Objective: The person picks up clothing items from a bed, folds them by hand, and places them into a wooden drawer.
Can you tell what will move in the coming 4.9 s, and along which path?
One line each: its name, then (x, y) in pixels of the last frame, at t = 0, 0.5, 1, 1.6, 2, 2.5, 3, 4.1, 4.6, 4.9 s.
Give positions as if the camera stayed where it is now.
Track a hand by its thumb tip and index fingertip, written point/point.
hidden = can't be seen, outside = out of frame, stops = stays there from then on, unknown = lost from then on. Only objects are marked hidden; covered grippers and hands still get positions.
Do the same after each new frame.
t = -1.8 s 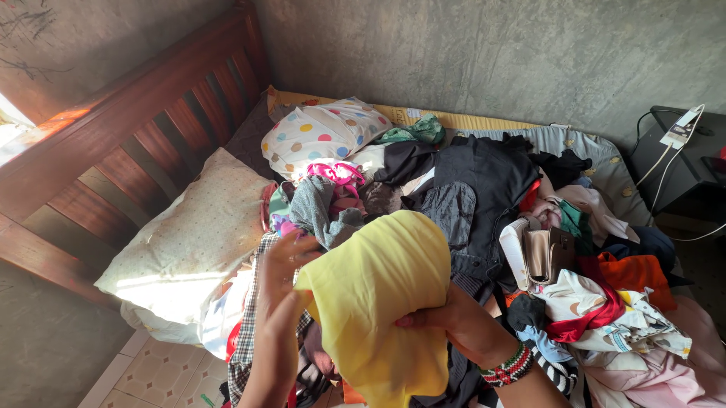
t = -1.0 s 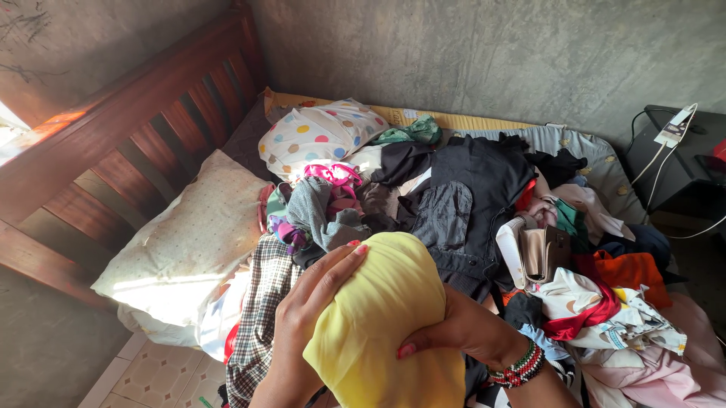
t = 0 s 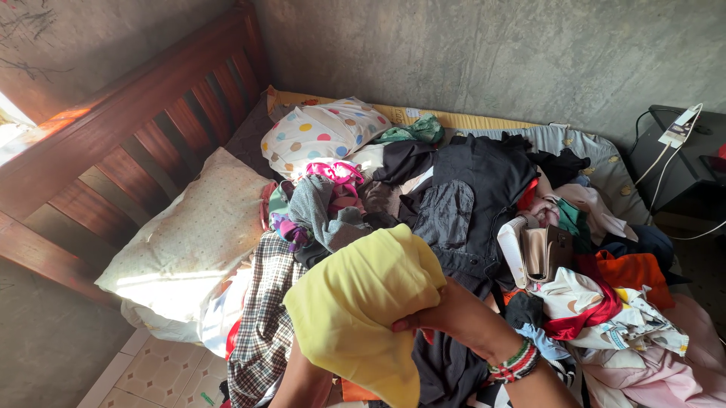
yellow garment: (363, 304) (349, 289) (356, 300) (384, 310) (379, 312) (383, 284) (394, 263) (339, 295) (307, 353) (281, 401)
left hand: (336, 311)/(338, 291) (355, 304)/(324, 267) (352, 309)/(333, 273) (290, 276)/(353, 277) (358, 297)/(349, 280) (378, 331)/(365, 276) (350, 301)/(321, 281) (283, 280)/(308, 261) (233, 367)/(257, 337) outside/(228, 393)
right hand: (399, 329)/(395, 294) (400, 287)/(412, 244) (406, 289)/(420, 231) (405, 278)/(395, 258) (405, 293)/(394, 267) (408, 275)/(396, 255) (416, 263)/(414, 237) (351, 333)/(347, 292) (331, 350)/(320, 333) (304, 379)/(295, 376)

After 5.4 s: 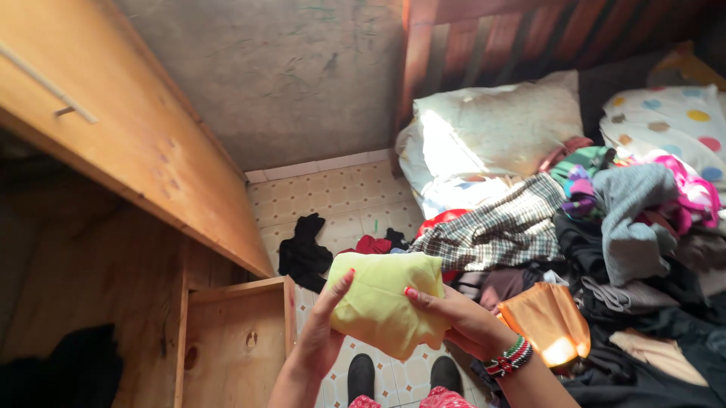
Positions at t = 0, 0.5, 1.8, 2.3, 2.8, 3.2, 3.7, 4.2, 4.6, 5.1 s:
yellow garment: (386, 300) (324, 313) (273, 299) (275, 269) (289, 263) (284, 262) (283, 257) (279, 261) (284, 262) (277, 257)
left hand: (344, 276)/(366, 266) (306, 328)/(296, 294) (244, 298)/(236, 298) (259, 271)/(248, 273) (277, 269)/(261, 266) (262, 275)/(232, 263) (265, 276)/(248, 252) (271, 274)/(260, 253) (278, 274)/(264, 252) (271, 274)/(255, 250)
right hand: (414, 294)/(395, 284) (335, 336)/(319, 302) (261, 308)/(268, 303) (280, 286)/(278, 277) (284, 285)/(281, 278) (288, 284)/(289, 282) (279, 283)/(275, 278) (275, 271)/(274, 265) (287, 276)/(285, 270) (278, 279)/(278, 277)

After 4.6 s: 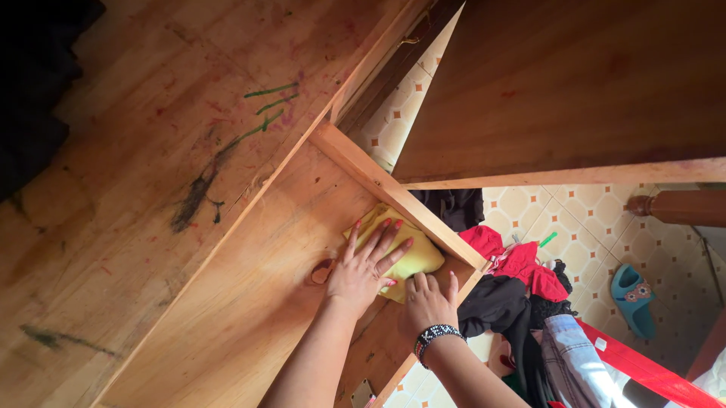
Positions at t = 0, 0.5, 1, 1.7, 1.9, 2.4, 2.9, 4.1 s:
light blue jeans: (576, 363) (576, 363) (576, 363) (576, 363) (576, 363) (576, 363) (576, 363) outside
red-trimmed garment: (635, 365) (635, 365) (635, 365) (635, 365) (635, 365) (635, 365) (635, 365) outside
left hand: (395, 282)/(412, 238) (398, 289)/(418, 233) (412, 348)/(425, 330) outside outside outside outside outside
right hand: (411, 306)/(411, 286) (406, 312)/(400, 297) (447, 379)/(440, 348) outside outside outside outside outside

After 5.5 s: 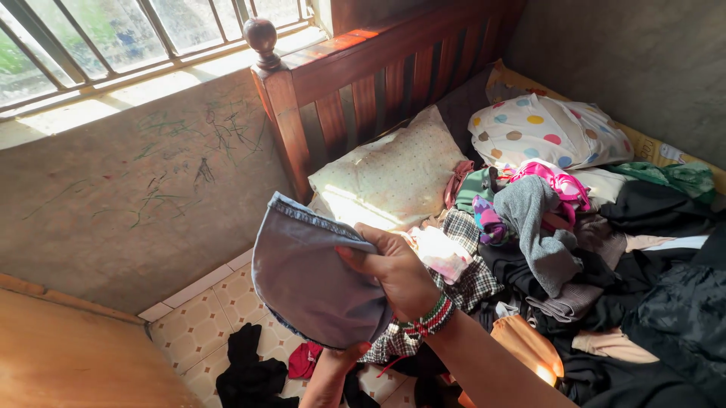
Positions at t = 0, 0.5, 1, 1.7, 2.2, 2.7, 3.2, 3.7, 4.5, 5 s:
light blue jeans: (318, 275) (257, 333) (323, 344) (355, 373) (356, 385) (315, 378) (330, 355) (333, 354) (415, 272) (319, 302)
black and white plaid garment: (459, 278) (459, 278) (459, 278) (459, 278) (459, 278) (489, 314) (536, 340) stops
red-trimmed garment: hidden hidden hidden (408, 329) (408, 329) (486, 369) outside stops
left hand: (364, 345)/(353, 317) (355, 339)/(367, 334) (288, 335)/(288, 322) (288, 332)/(299, 302) (309, 334)/(318, 312) (240, 328)/(245, 314) (289, 308)/(294, 289) (257, 325)/(256, 315) (358, 343)/(362, 332) (251, 323)/(282, 301)
right hand: (345, 250)/(331, 240) (342, 301)/(301, 285) (462, 310)/(408, 278) (469, 398)/(446, 369) (414, 383)/(398, 325) (511, 313)/(512, 319) (411, 393)/(406, 339) (425, 327)/(436, 308) (440, 246)/(441, 223) (382, 295)/(371, 261)

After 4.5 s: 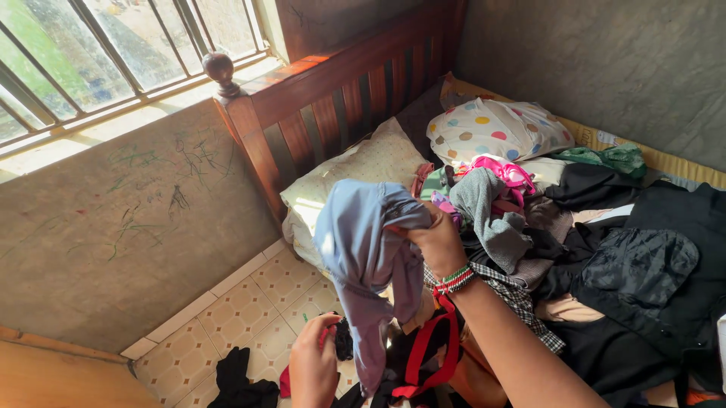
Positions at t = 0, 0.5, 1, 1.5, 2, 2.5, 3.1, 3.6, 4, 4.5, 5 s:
light blue jeans: (369, 249) (289, 291) (283, 331) (273, 321) (315, 303) (295, 338) (295, 358) outside (246, 395) (294, 369) (308, 369)
left hand: (333, 328)/(336, 318) (229, 320)/(260, 299) (231, 336)/(227, 322) (298, 335)/(295, 314) (358, 363)/(354, 327) (258, 348)/(245, 364) (239, 335)/(220, 319) (297, 322)/(283, 327) (302, 328)/(286, 343) (234, 360)/(230, 336) (264, 400)/(245, 375)
right hand: (394, 227)/(392, 207) (344, 275)/(331, 246) (344, 332)/(327, 302) (354, 326)/(345, 293) (355, 307)/(346, 291) (353, 320)/(333, 302) (361, 345)/(338, 334) (333, 379)/(316, 299) (317, 341)/(303, 333) (350, 352)/(326, 331) (372, 335)/(350, 316)

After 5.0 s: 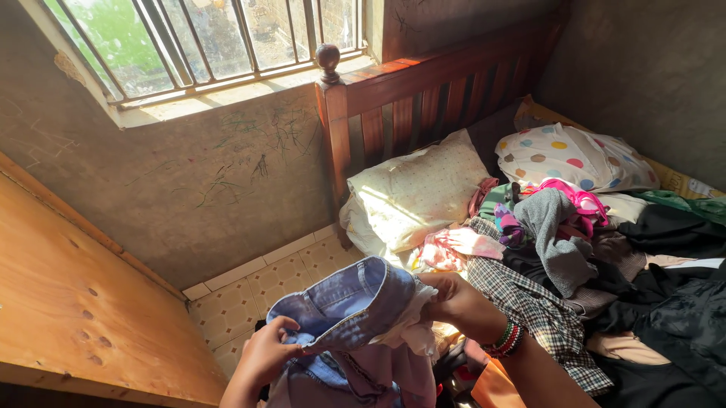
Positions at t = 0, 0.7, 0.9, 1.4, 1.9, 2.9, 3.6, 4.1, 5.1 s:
light blue jeans: (352, 334) (359, 329) (367, 309) (381, 306) (380, 305) (397, 332) (382, 311) (377, 318) (397, 319)
left hand: (304, 354)/(291, 329) (318, 337)/(321, 313) (330, 327)/(332, 291) (373, 329)/(367, 318) (365, 308)/(364, 305) (393, 327)/(399, 320) (386, 308)/(390, 295) (339, 312)/(333, 302) (388, 287)/(396, 276)
right hand: (421, 314)/(402, 293) (429, 306)/(412, 291) (436, 292)/(426, 278) (445, 280)/(436, 264) (457, 272)/(467, 245) (410, 303)/(405, 309) (398, 323)/(385, 284) (415, 307)/(400, 296) (405, 304)/(412, 277)

